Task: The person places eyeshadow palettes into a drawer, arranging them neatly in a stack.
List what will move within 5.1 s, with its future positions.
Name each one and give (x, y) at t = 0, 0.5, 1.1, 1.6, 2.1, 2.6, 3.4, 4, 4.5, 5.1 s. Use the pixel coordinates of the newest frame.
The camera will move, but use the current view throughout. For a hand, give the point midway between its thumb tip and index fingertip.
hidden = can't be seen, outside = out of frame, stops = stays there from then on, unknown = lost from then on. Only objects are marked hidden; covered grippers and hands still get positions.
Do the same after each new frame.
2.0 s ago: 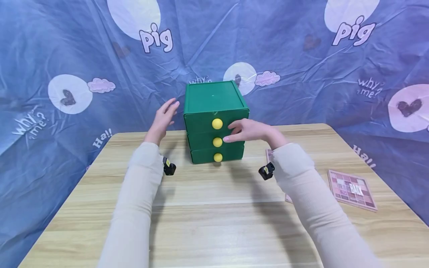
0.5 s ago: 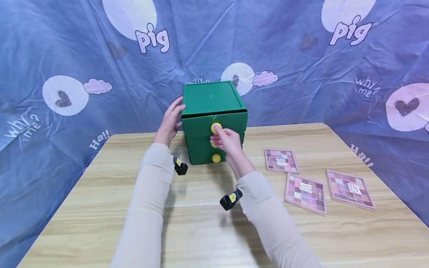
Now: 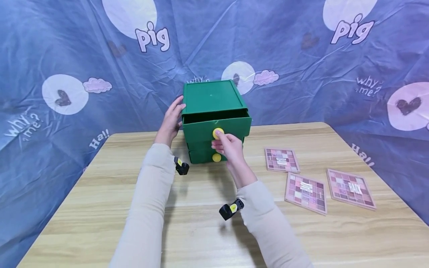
green drawer with yellow knob: (217, 129) (218, 133) (218, 138) (218, 141) (219, 143) (219, 146) (218, 149) stops
right hand: (222, 136) (222, 142) (222, 153) (223, 158) (224, 162) (224, 167) (222, 170) (224, 175) (253, 187) (309, 181)

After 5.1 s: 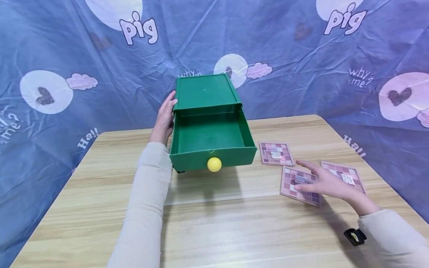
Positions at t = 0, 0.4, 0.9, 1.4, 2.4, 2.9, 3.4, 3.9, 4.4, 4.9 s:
pink eyeshadow palette: (300, 185) (300, 185) (299, 186) (298, 185) (291, 143) (274, 115) (252, 110) (228, 113) (205, 125) (200, 134)
right hand: (302, 176) (313, 187) (316, 190) (314, 189) (311, 143) (294, 116) (270, 109) (244, 112) (221, 122) (214, 129)

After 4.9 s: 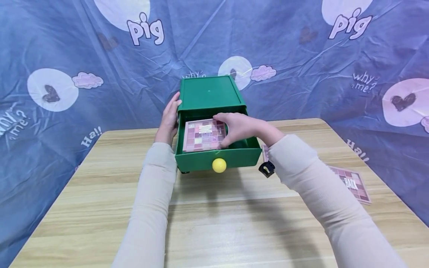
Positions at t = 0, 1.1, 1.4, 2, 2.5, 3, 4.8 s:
pink eyeshadow palette: (205, 136) (203, 144) stops
right hand: (219, 131) (217, 143) (217, 140) (226, 122) (263, 103) (306, 122) unknown

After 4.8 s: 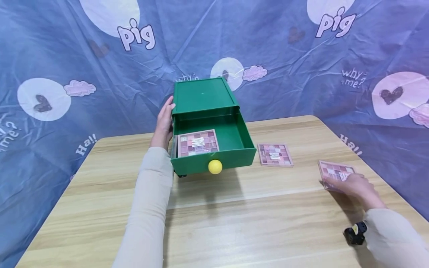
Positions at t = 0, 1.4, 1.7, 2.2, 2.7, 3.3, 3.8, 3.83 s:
pink eyeshadow palette: hidden (330, 169) (323, 161) (312, 148) (297, 137) (279, 122) (266, 109) (264, 108)

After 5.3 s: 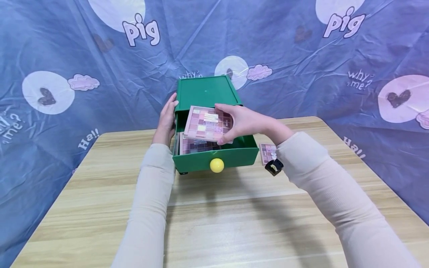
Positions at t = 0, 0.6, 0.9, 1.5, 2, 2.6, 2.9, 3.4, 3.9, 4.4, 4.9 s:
pink eyeshadow palette: (208, 125) (203, 136) (202, 139) (199, 140) stops
right hand: (220, 121) (214, 133) (211, 136) (208, 139) (208, 134) (216, 119) (234, 103) (264, 97) (277, 118) (281, 135) (283, 148)

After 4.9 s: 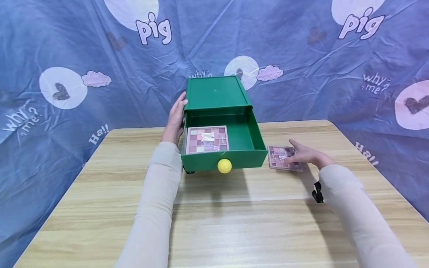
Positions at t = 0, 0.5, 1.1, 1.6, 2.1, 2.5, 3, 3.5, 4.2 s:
pink eyeshadow palette: (286, 159) (286, 159) (284, 158) (283, 159) (285, 159) (290, 151) (294, 141) (297, 131) (289, 116)
right hand: (292, 151) (292, 158) (293, 159) (293, 160) (296, 158) (301, 150) (305, 147) (307, 133) (300, 113)

